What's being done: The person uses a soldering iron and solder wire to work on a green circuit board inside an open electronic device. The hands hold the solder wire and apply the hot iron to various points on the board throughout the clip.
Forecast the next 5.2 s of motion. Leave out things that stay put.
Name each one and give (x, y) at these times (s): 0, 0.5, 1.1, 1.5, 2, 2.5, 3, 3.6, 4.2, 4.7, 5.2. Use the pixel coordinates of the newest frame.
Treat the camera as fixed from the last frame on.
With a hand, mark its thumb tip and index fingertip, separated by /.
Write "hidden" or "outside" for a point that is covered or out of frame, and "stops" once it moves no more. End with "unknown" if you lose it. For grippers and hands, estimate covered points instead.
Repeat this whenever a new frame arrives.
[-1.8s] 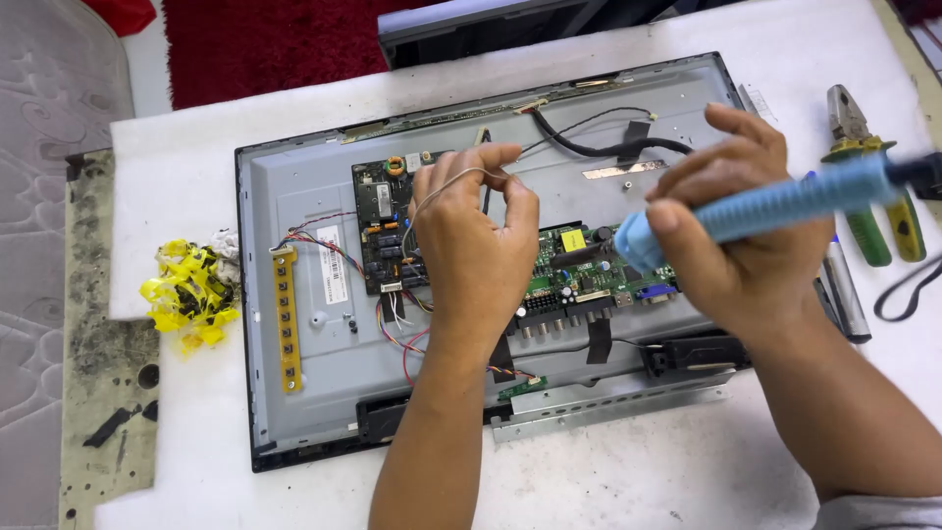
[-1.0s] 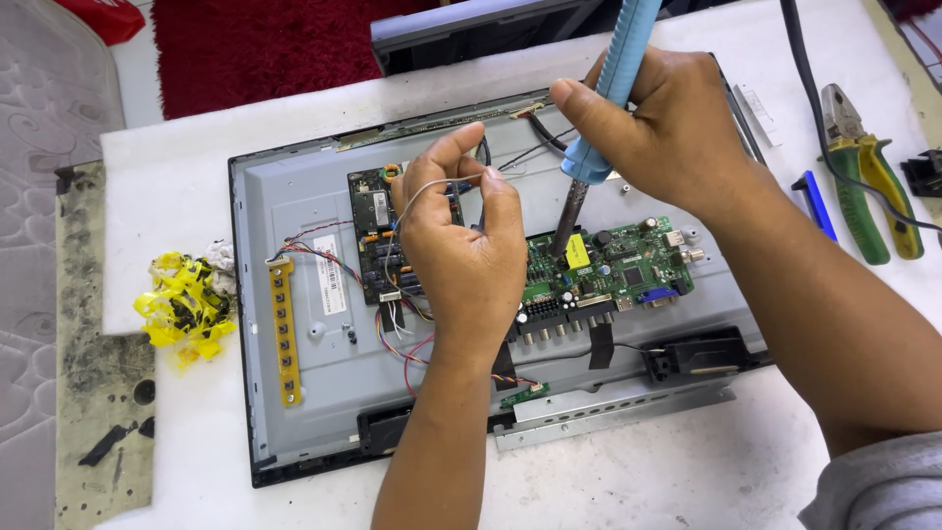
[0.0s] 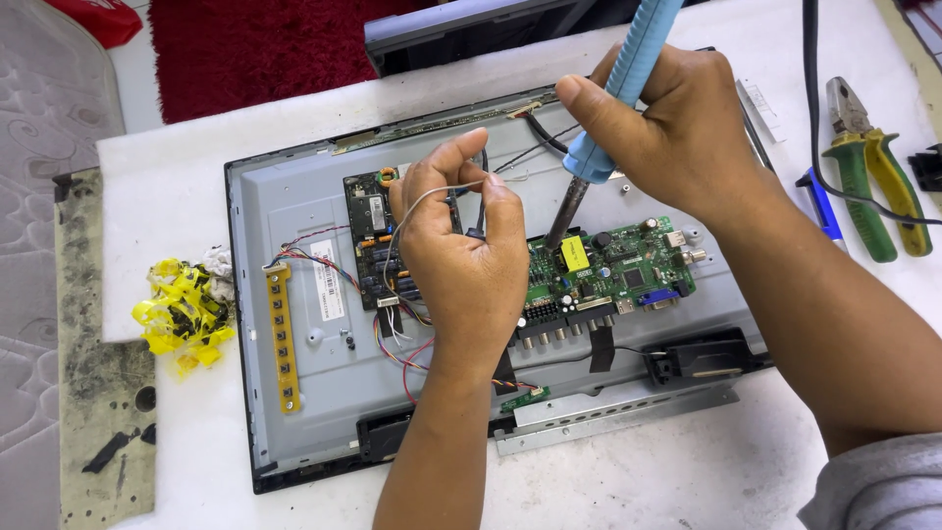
light blue soldering iron: (617, 97) (621, 103) (631, 107) (635, 109) (649, 92) (643, 103) (661, 102) (648, 100) (672, 94) (757, 150) (771, 160)
right hand: (566, 83)/(591, 116) (572, 88)/(596, 120) (579, 91)/(605, 128) (584, 91)/(610, 127) (602, 62)/(623, 103) (594, 80)/(616, 119) (618, 74)/(635, 117) (601, 77)/(615, 110) (623, 68)/(646, 111) (709, 138)/(707, 149) (719, 152)/(719, 154)

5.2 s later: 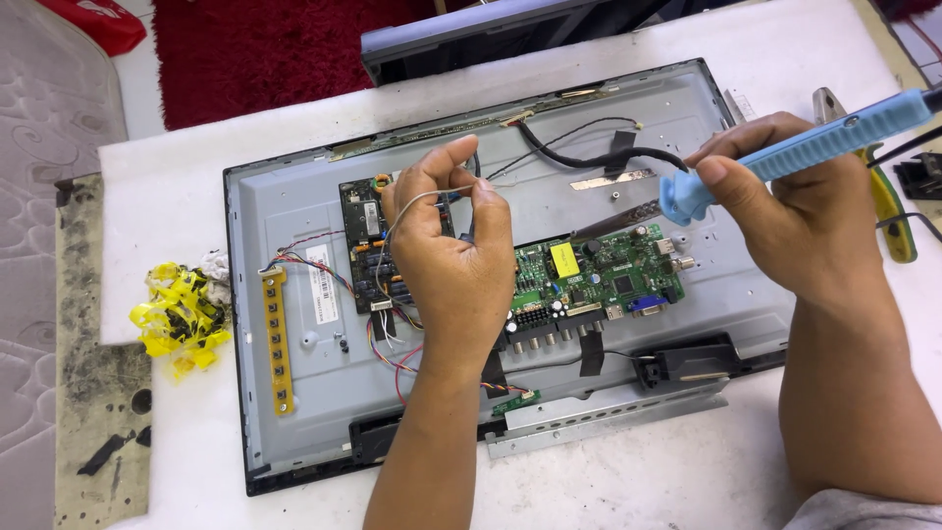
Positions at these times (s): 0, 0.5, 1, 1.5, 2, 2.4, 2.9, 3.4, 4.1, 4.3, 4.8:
light blue soldering iron: (751, 169) (767, 145) (748, 157) (744, 168) (766, 164) (731, 209) (723, 228) (732, 223) (828, 173) (813, 173) (807, 172)
solder wire: (412, 200) (416, 199) (417, 201) (420, 201) (445, 203) (437, 220) (444, 214) (451, 217) (522, 237) stops
left hand: (477, 190)/(472, 146) (477, 192)/(475, 148) (481, 193)/(479, 148) (483, 195)/(484, 153) (504, 207)/(513, 171) (490, 247)/(511, 229) (507, 249)/(525, 228) (515, 254)/(534, 232) (598, 262)/(615, 246) (596, 258)/(615, 241) (592, 259)/(607, 246)
right hand: (701, 162)/(702, 163) (718, 123)/(711, 145) (701, 143)/(706, 154) (696, 154)/(698, 159) (721, 143)/(723, 160) (673, 197)/(672, 205) (662, 217)/(671, 226) (672, 209)/(689, 222) (779, 142)/(765, 183) (764, 144)/(751, 189) (760, 145)/(750, 185)

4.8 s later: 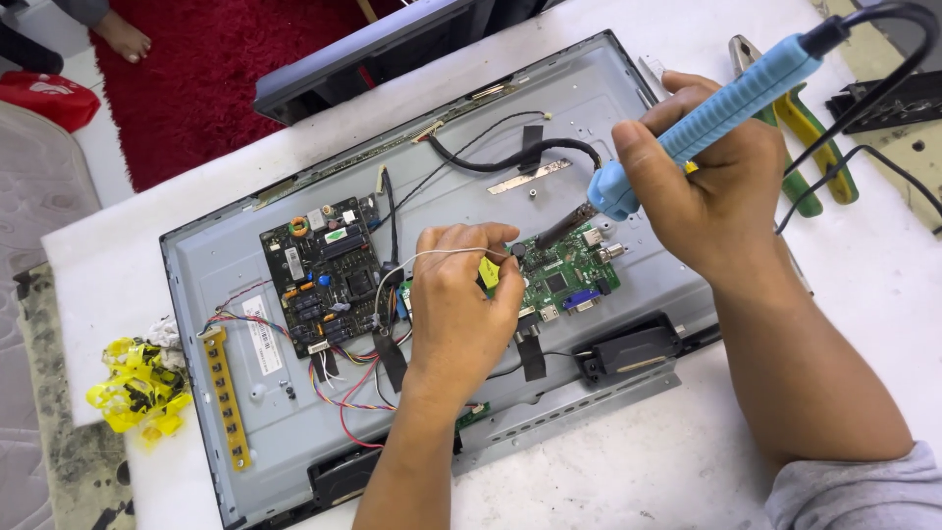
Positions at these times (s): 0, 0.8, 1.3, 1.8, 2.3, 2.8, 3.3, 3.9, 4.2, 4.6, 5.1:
light blue soldering iron: (677, 143) (691, 139) (671, 172) (665, 178) (669, 169) (681, 159) (695, 153) (674, 164) (698, 151) (716, 137) (710, 137)
left hand: (504, 262)/(515, 247) (501, 270)/(515, 251) (508, 269)/(514, 271) (517, 273)/(526, 268) (520, 275)/(528, 262) (520, 276)/(531, 259) (522, 276)/(534, 260) (521, 280)/(527, 282) (522, 276)/(535, 260) stops
right hand: (624, 124)/(629, 165) (640, 118)/(647, 163) (611, 157)/(627, 193) (605, 162)/(620, 205) (612, 152)/(619, 192) (627, 140)/(631, 190) (641, 135)/(652, 181) (622, 144)/(624, 189) (644, 133)/(652, 177) (660, 117)/(673, 160) (658, 118)/(669, 153)

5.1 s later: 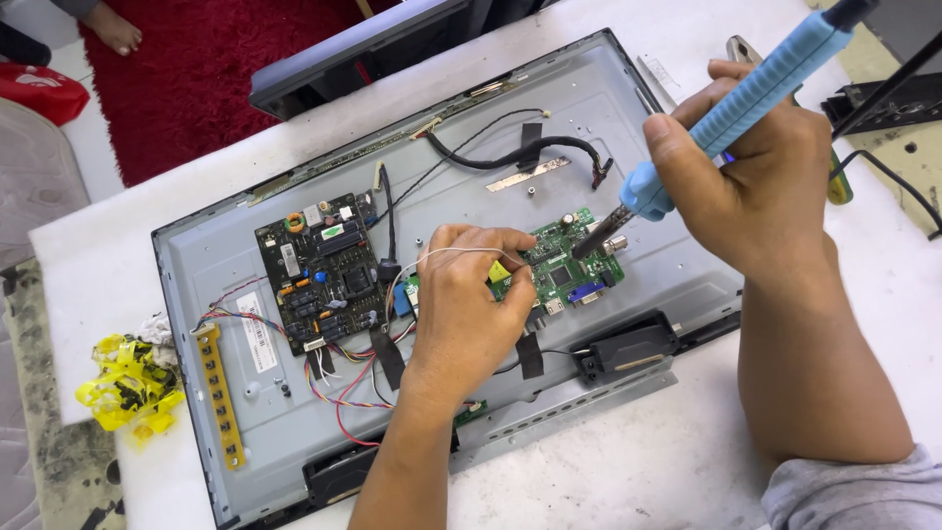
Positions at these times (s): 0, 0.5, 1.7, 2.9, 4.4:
light blue soldering iron: (709, 135) (751, 131) (602, 237) (594, 245) (626, 247)
solder wire: (430, 253) (389, 270) (343, 349) (314, 353) (372, 364)
left hand: (520, 273)/(534, 253) (485, 284)/(498, 266) (408, 329)/(403, 308) (377, 316)/(371, 308) (445, 328)/(444, 330)
right hand: (658, 116)/(668, 152) (690, 108)/(692, 158) (549, 232)/(563, 238) (542, 252)/(554, 228) (566, 234)/(585, 241)

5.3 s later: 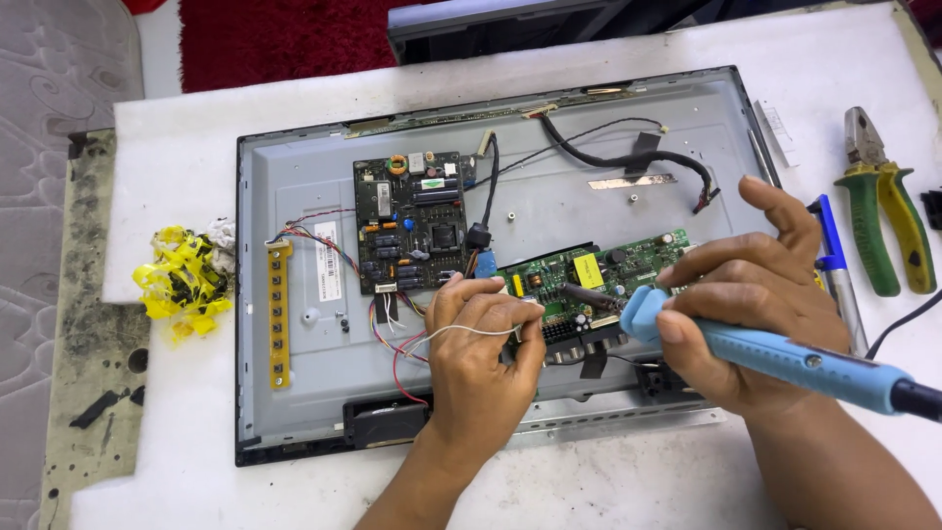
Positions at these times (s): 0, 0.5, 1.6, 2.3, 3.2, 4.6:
light blue soldering iron: (729, 343) (751, 312) (746, 299) (743, 300) (776, 263) (747, 187)
solder wire: (455, 327) (451, 330) (452, 330) (442, 329) (437, 311) (422, 297)
left hand: (534, 314)/(539, 316) (533, 319)/(537, 321) (526, 320)/(535, 316) (517, 333)/(527, 331) (501, 316)/(502, 310) (467, 291)/(461, 284)
right hand: (663, 309)/(676, 314) (694, 283)/(705, 294) (682, 280)/(688, 291) (679, 283)/(683, 289) (721, 236)/(718, 254) (732, 151)/(696, 183)

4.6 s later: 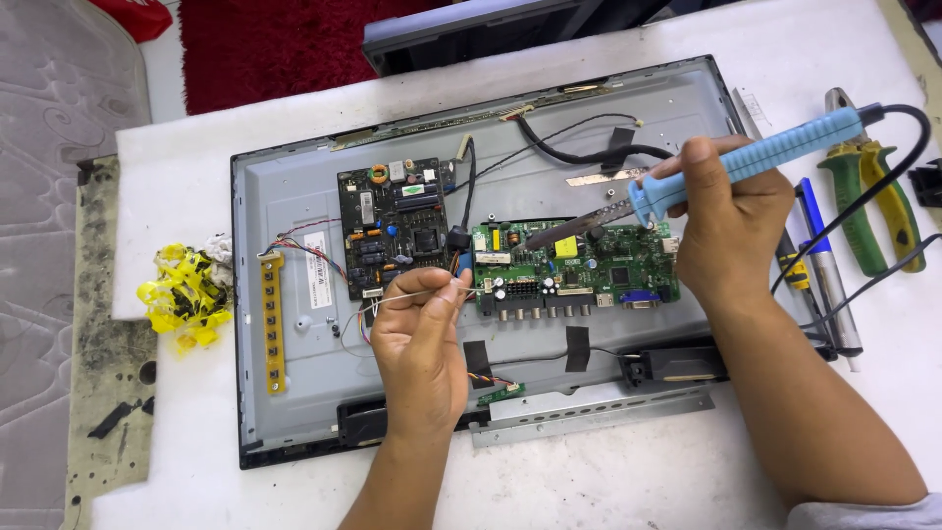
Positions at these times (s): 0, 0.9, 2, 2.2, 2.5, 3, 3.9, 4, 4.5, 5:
light blue soldering iron: (712, 172) (760, 183) (793, 185) (775, 194) (793, 191) (793, 198) (807, 194) (790, 193) (801, 188) (811, 189)
solder wire: (405, 296) (469, 278) (489, 285) (490, 287) (495, 292) stops
left hand: (448, 288)/(442, 282) (541, 282)/(544, 276) (561, 286)/(565, 283) (568, 288)/(573, 285) (578, 290)/(580, 291) (584, 290)/(587, 296) (582, 294)/(590, 301) (582, 291)/(588, 298) (580, 287)/(589, 290) (581, 285)/(586, 288)
right hand: (693, 138)/(665, 171) (715, 155)/(699, 184) (748, 151)/(734, 185) (724, 164)/(712, 201) (750, 158)/(733, 184) (741, 165)/(737, 207) (753, 161)/(746, 200) (739, 162)/(730, 198) (752, 154)/(746, 193) (764, 153)/(753, 184)

